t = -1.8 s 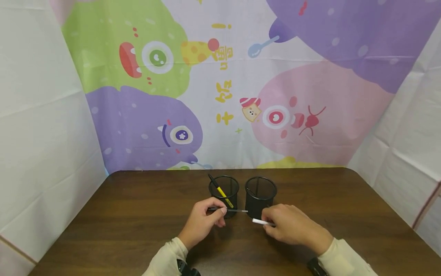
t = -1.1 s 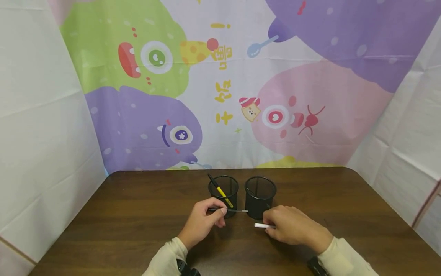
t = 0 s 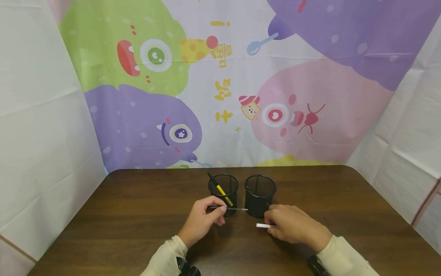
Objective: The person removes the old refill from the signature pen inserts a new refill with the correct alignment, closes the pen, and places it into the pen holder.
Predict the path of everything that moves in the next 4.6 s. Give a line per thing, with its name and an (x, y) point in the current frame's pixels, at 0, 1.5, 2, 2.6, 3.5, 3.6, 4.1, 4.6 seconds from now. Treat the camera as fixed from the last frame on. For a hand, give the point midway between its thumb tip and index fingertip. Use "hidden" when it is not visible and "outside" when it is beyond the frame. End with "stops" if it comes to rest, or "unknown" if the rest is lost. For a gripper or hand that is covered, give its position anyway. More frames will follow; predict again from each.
thin pen refill: (232, 209) (232, 208) (232, 208) (233, 209) (237, 213) stops
left hand: (224, 205) (224, 205) (224, 205) (225, 205) (230, 208) (230, 208) stops
right hand: (265, 225) (262, 223) (259, 220) (253, 216) (247, 213) stops

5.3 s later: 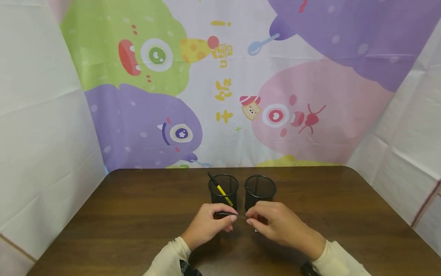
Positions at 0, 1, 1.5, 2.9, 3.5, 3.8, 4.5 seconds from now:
black pen grip section: (224, 213) (224, 214) (224, 214) (220, 211) (217, 209) (217, 209) (214, 206)
left hand: (234, 212) (234, 212) (234, 213) (230, 209) (228, 207) (227, 206) (224, 202)
right hand: (244, 216) (245, 217) (247, 218) (253, 216) stops

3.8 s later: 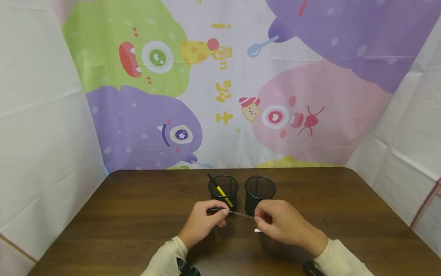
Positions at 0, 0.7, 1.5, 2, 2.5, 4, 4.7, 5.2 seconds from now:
thin pen refill: (243, 215) (243, 214) (242, 218) (242, 220) (242, 223) (242, 227) stops
right hand: (254, 216) (254, 215) (253, 218) (253, 219) (250, 221) (247, 224) stops

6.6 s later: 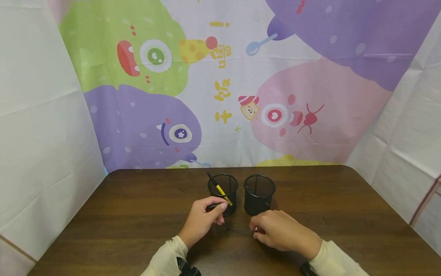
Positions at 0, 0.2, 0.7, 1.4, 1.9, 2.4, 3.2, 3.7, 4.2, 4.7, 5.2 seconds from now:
right hand: (250, 229) (250, 229) (249, 230) (249, 229) (249, 222) (249, 220) (251, 209) (251, 196) (253, 187) (249, 184) (245, 189)

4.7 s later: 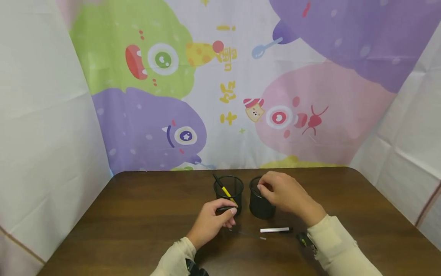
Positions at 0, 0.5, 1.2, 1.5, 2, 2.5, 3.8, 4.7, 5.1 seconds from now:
thin pen refill: (258, 195) hidden hidden hidden hidden hidden hidden (254, 184) (256, 181)
right hand: (255, 185) (251, 190) (250, 191) (248, 193) (248, 194) (247, 194) (249, 193) (250, 183) (252, 180)

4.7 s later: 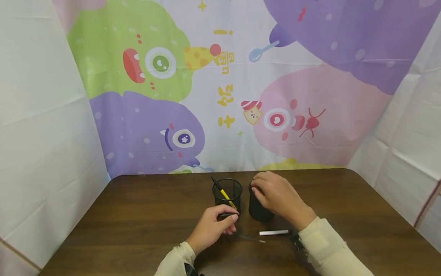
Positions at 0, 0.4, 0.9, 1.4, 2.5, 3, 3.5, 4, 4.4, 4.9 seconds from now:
thin pen refill: (252, 186) (254, 183) (256, 178) (257, 181) (252, 196) (253, 197) (256, 197) (254, 200) (253, 200) (249, 208)
right hand: (248, 185) (251, 183) (254, 179) (252, 183) (251, 197) (252, 198) (251, 194) (250, 198) (250, 199) (247, 206)

